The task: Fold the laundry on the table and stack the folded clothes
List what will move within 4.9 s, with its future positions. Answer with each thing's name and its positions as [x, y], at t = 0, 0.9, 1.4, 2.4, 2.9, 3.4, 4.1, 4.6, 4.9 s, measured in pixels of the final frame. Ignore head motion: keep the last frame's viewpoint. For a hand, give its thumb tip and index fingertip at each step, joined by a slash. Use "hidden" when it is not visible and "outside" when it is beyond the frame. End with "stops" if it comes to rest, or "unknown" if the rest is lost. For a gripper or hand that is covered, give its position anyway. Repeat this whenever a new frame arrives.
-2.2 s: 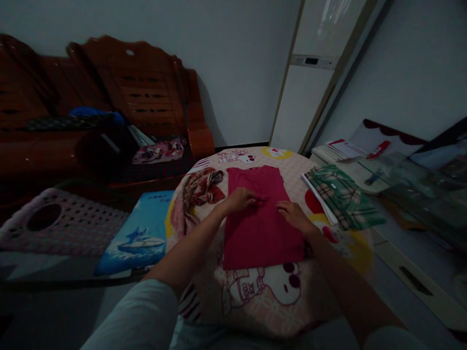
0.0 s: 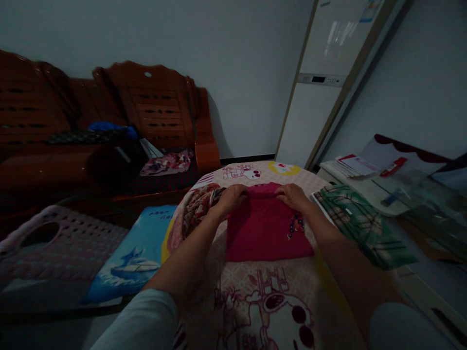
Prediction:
magenta shirt: [266, 225] [260, 217] [261, 214] [264, 227] [264, 232] [264, 234] [265, 230] [268, 241] [269, 240]
left hand: [244, 196]/[248, 194] [256, 208]/[255, 196] [249, 223]/[248, 208] [234, 268]/[253, 253] [243, 209]/[247, 208] [240, 199]/[241, 195] [236, 196]/[238, 193] [235, 235]/[244, 230] [234, 247]/[246, 241]
right hand: [279, 196]/[274, 195] [267, 205]/[267, 196] [284, 224]/[281, 216] [297, 263]/[286, 256] [284, 216]/[278, 215] [282, 200]/[278, 195] [290, 198]/[287, 195] [306, 235]/[297, 226] [306, 247]/[296, 238]

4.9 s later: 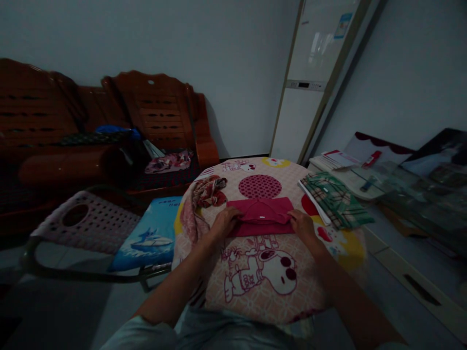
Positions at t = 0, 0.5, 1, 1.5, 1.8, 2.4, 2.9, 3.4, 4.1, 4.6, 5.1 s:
left hand: [234, 221]/[243, 217] [237, 224]/[240, 223] [279, 230]/[283, 215] [279, 232]/[283, 220] [279, 232]/[284, 221] [279, 228]/[282, 225] [260, 221]/[260, 206] stops
right hand: [293, 220]/[285, 214] [292, 227]/[285, 224] unknown

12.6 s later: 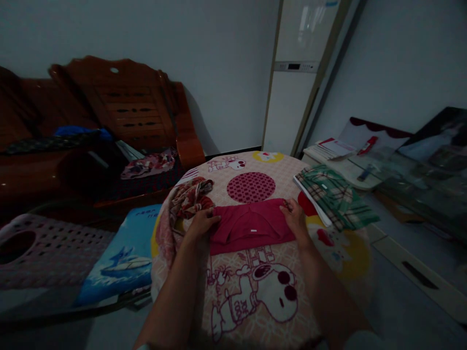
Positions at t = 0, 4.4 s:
magenta shirt: [252, 226] [343, 200]
pink and red floral garment: [182, 208] [244, 226]
left hand: [221, 217]/[220, 217] [233, 214]/[226, 201]

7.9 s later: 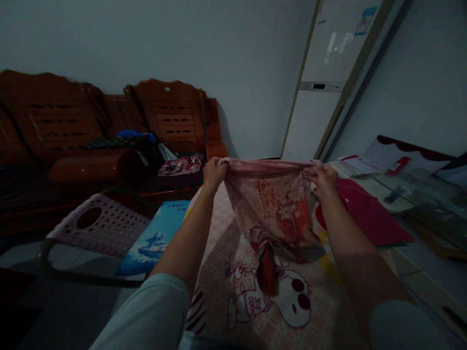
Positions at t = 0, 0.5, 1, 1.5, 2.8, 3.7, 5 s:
pink and red floral garment: [274, 206] [265, 203] [266, 203] [265, 210] [263, 224] stops
right hand: [309, 165]/[310, 163] [288, 219]/[284, 217] [300, 230]/[292, 224] [317, 235]/[310, 236] [264, 226]/[263, 225] [265, 227]/[262, 226] [264, 227]/[264, 229]

